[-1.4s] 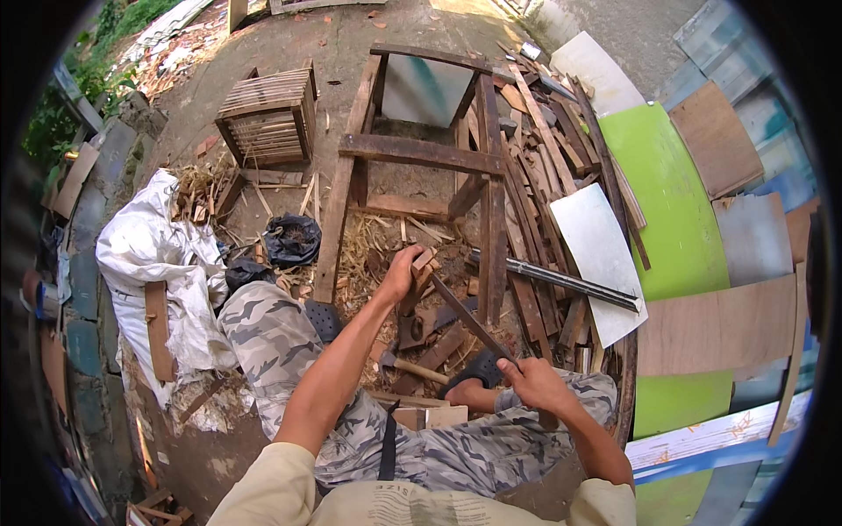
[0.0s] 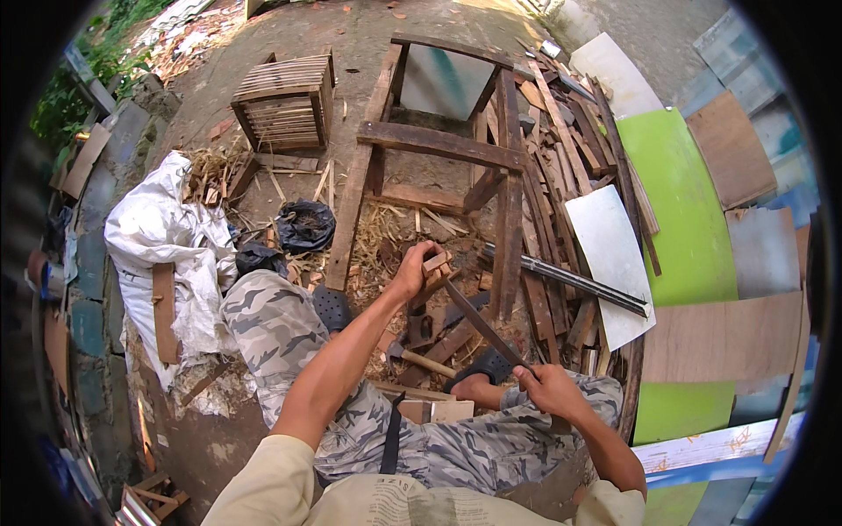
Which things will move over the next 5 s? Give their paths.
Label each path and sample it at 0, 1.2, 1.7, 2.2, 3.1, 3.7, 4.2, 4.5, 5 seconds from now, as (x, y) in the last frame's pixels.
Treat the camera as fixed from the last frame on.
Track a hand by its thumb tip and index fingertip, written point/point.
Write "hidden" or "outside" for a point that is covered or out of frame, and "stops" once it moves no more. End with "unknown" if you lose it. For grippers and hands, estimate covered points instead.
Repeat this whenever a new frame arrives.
long machete with wooden handle: (497, 342) (509, 338) (516, 338) (502, 299) (431, 321) (445, 319) (469, 327) (475, 337) (469, 297)
short notched wooden stick: (429, 283) (439, 286) (453, 303) (422, 275) (410, 258) (417, 267) (429, 279) (435, 279) (448, 280)
left hand: (428, 240)/(439, 257) (442, 251)/(449, 271) (456, 258)/(461, 282) (409, 228)/(429, 243) (368, 213)/(392, 213) (383, 219)/(402, 220) (428, 229)/(428, 240) (439, 232)/(437, 246) (450, 248)/(445, 255)
right hand: (515, 370)/(525, 381) (529, 367)/(544, 375) (539, 347)/(559, 343) (474, 314)/(480, 315) (447, 359)/(448, 351) (458, 362)/(460, 353) (480, 367)/(482, 362) (483, 374)/(479, 376) (467, 323)/(467, 330)

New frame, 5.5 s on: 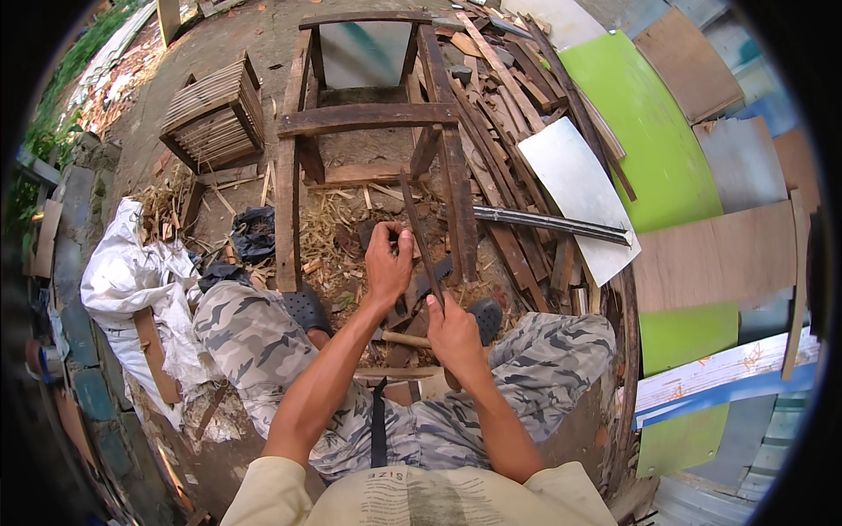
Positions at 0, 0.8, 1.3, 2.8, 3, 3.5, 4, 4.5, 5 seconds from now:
long machete with wooden handle: (430, 274) (434, 268) (436, 272) (428, 311) (427, 305) (418, 312) (413, 323) (428, 315) (427, 316)
short notched wooden stick: (407, 267) (402, 270) (408, 259) (380, 266) (380, 258) (384, 251) (382, 252) (390, 259) (391, 262)
left hand: (404, 230)/(397, 234) (403, 234)/(395, 226) (398, 227)/(410, 232) (346, 215)/(374, 210) (346, 208)/(378, 209) (355, 210)/(369, 232) (350, 206)/(358, 226) (376, 208)/(372, 222) (381, 207)/(377, 226)
right hand: (430, 299)/(435, 306) (451, 300)/(459, 292) (439, 302)/(443, 308) (446, 346)/(457, 352) (445, 343)/(455, 346) (431, 357)/(444, 339) (425, 345)/(418, 352) (440, 361)/(445, 349) (436, 356)/(442, 356)

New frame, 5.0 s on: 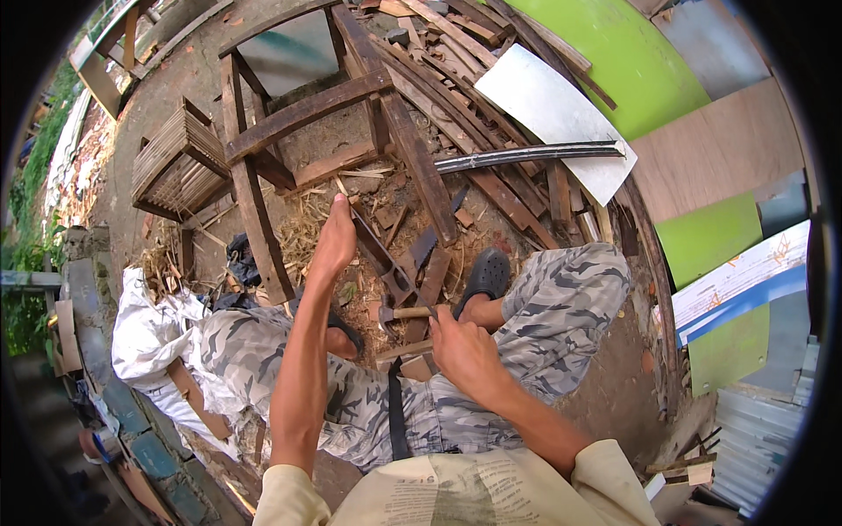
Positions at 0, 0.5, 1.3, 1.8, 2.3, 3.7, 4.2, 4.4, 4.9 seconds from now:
long machete with wooden handle: (413, 288) (410, 307) (417, 287) (414, 305) (423, 290) (409, 243) (417, 242) (429, 231) (438, 224)
short notched wooden stick: (368, 243) (370, 239) (371, 247) (369, 244) (375, 245) (380, 244) (388, 234) (396, 233) (397, 227)
left hand: (337, 194)/(348, 213) (340, 191)/(343, 202) (343, 195)/(346, 215) (348, 192)/(347, 212) (353, 193)/(351, 211) (364, 197)/(370, 216) (358, 197)/(392, 209) (371, 189)/(398, 208) (372, 192)/(390, 212)
right hand: (432, 326)/(440, 324) (420, 332)/(403, 341) (439, 328)/(446, 323) (424, 333)/(417, 343) (444, 328)/(452, 325) (412, 272)/(419, 276) (429, 268)/(440, 265) (447, 259)/(458, 252) (447, 260)/(455, 252)

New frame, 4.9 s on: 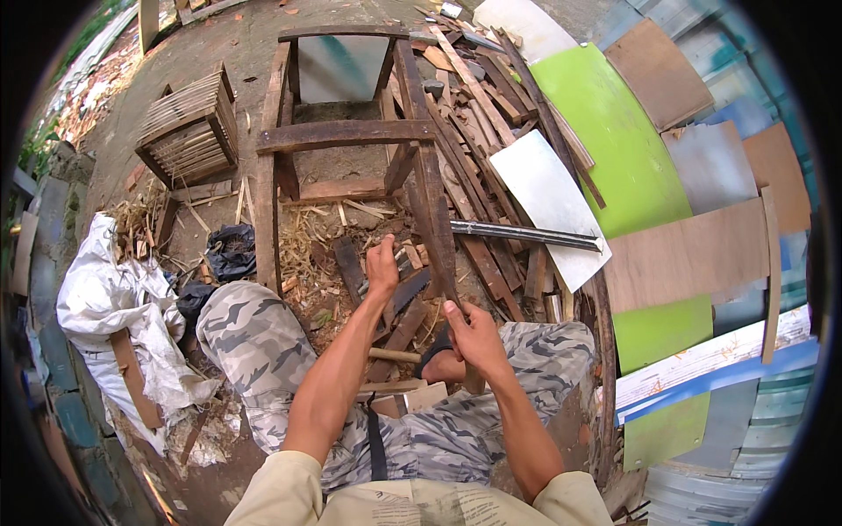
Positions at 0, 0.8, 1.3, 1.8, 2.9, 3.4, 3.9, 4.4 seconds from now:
long machete with wooden handle: (447, 279) (417, 293) (405, 287) (381, 298) (387, 292) (406, 292) (418, 255) (406, 249)
short notched wooden stick: (400, 270) (379, 276) (374, 285) (374, 282) (375, 280) (378, 294) (368, 295) (381, 302)
left hand: (388, 231)/(395, 254) (368, 238)/(380, 256) (363, 244)/(373, 262) (361, 250)/(369, 255) (355, 250)/(369, 263) (360, 253)/(378, 263) (353, 254)/(368, 272) (366, 294)/(381, 272)
right hand: (449, 312)/(454, 307) (433, 333)/(449, 298) (429, 315)/(435, 291) (410, 327)/(413, 300) (409, 321)/(417, 293) (420, 319)/(427, 306) (406, 296)/(415, 278) (390, 295)/(394, 270)

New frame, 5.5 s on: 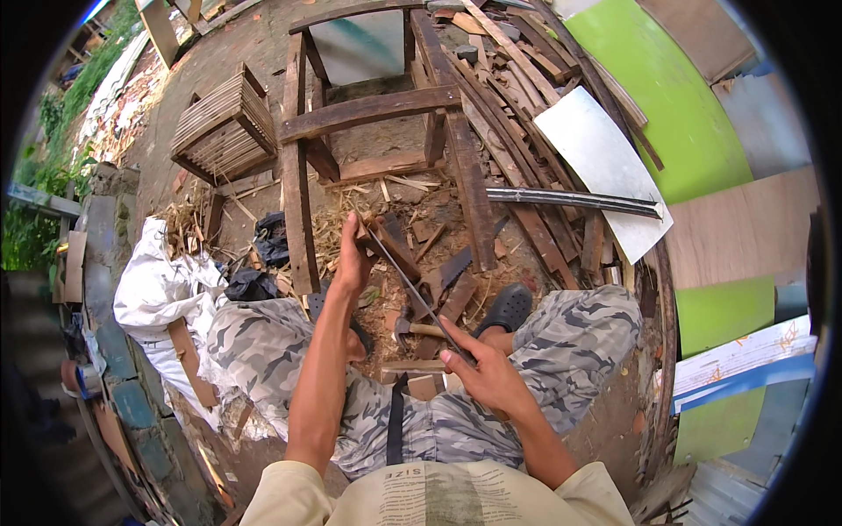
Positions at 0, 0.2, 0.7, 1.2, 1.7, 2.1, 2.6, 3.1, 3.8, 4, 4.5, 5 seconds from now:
long machete with wooden handle: (428, 310) (426, 309) (415, 325) (421, 317) (420, 317) (428, 310) (435, 296) (444, 254) (429, 265) (432, 262) (447, 252) (451, 255)
short notched wooden stick: (389, 246) (390, 250) (394, 255) (398, 240) (396, 238) (394, 236) (384, 249) (404, 268) (411, 272) (413, 276) (411, 271) (408, 269)
left hand: (347, 212)/(379, 216) (349, 219)/(378, 220) (351, 219)/(375, 226) (371, 201)/(392, 217) (370, 198)/(392, 215) (369, 193)/(385, 208) (351, 214)/(368, 230) (392, 243)/(404, 258) (401, 245)/(410, 257) (408, 247)/(410, 260) (403, 241)/(411, 259) (398, 238)/(407, 257)
right hand: (446, 356)/(445, 319) (440, 354)/(442, 313) (430, 356)/(423, 331) (420, 354)/(431, 323) (418, 348)/(420, 319) (425, 354)/(432, 324) (436, 329)/(433, 312) (437, 289)/(439, 283) (430, 292)/(436, 301) (428, 290)/(435, 295) (439, 284)/(437, 286) (440, 292)/(437, 297)

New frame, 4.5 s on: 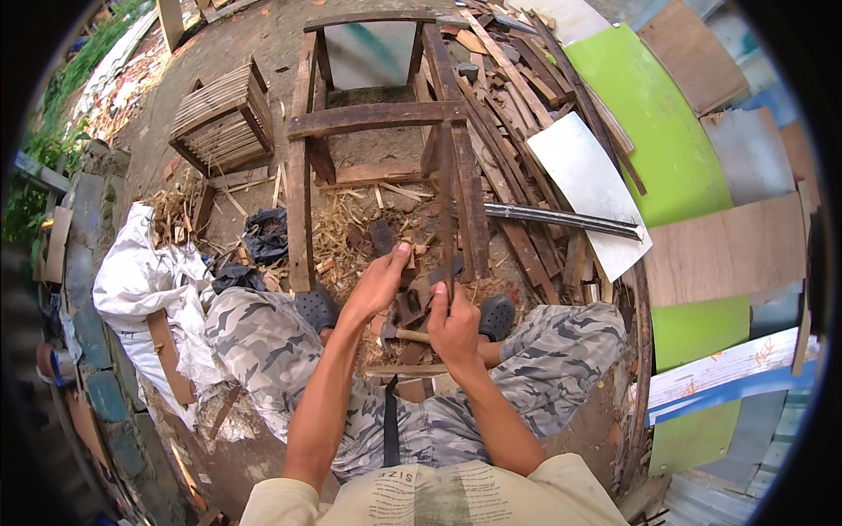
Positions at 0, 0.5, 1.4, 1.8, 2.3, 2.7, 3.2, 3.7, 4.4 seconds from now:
long machete with wooden handle: (447, 256) (452, 259) (444, 258) (428, 267) (469, 291) (439, 317) (433, 322) (441, 314) (443, 309)
short notched wooden stick: (407, 275) (404, 273) (403, 274) (404, 271) (418, 270) (397, 254) (402, 252) (408, 255) (404, 261)
left hand: (403, 244)/(405, 264) (398, 242)/(402, 261) (399, 244)/(401, 262) (399, 244)/(396, 247) (415, 238)/(406, 234) (382, 216)/(377, 221) (392, 207)/(380, 207) (403, 207)/(392, 210) (392, 220)/(376, 218)
right hand: (440, 287)/(436, 289) (441, 294)/(436, 299) (435, 289)/(435, 296) (431, 290)/(429, 306) (470, 305)/(449, 319) (446, 356)/(452, 363) (445, 364)/(451, 372) (451, 358)/(457, 369) (461, 355)/(472, 362)

